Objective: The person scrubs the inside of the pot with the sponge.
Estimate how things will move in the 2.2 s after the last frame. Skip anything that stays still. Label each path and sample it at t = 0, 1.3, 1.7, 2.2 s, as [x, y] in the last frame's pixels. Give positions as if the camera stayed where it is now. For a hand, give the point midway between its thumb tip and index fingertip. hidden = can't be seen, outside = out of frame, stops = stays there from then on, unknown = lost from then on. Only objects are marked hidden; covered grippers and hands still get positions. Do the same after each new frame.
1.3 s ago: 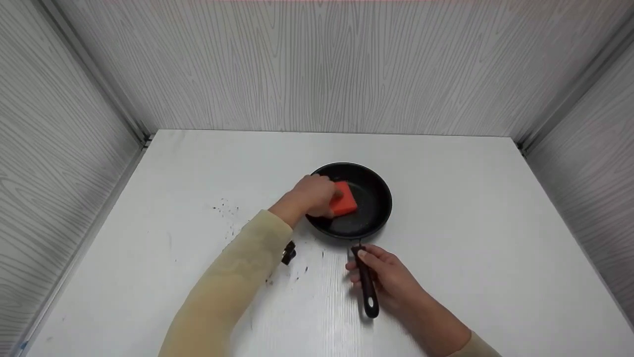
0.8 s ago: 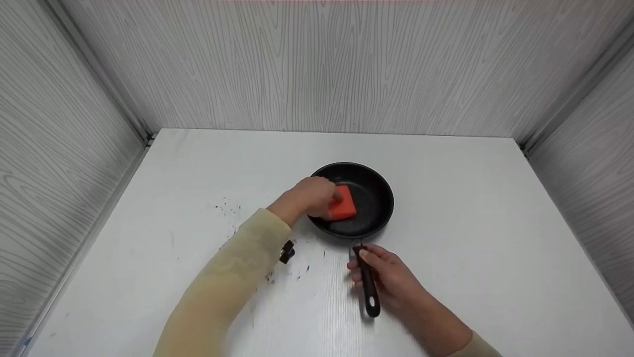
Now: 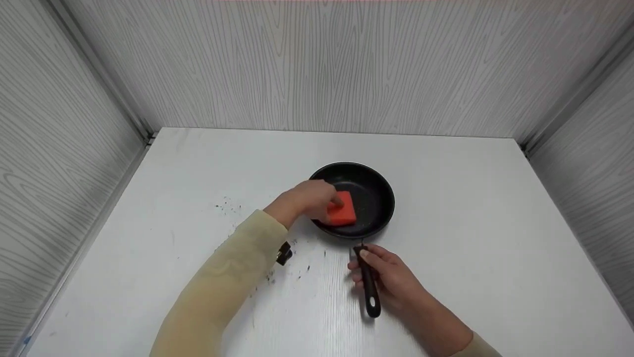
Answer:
orange sponge: [340, 208] [349, 218] [352, 219] [355, 219]
left hand: [332, 208] [340, 217] [342, 218] [346, 219]

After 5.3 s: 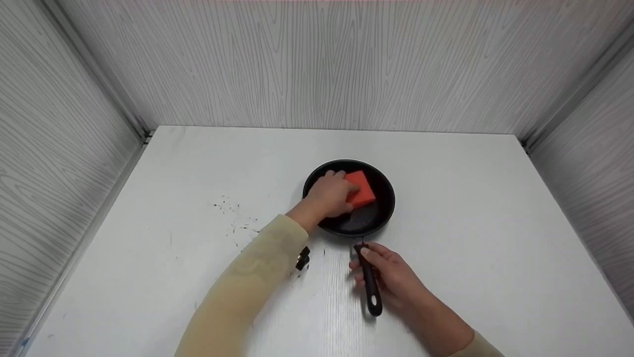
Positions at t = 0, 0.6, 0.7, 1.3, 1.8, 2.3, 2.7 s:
orange sponge: [358, 189] [350, 189] [349, 190] [347, 199] [345, 195] [313, 184] [289, 185]
left hand: [351, 194] [344, 195] [342, 196] [339, 204] [337, 199] [306, 185] [284, 186]

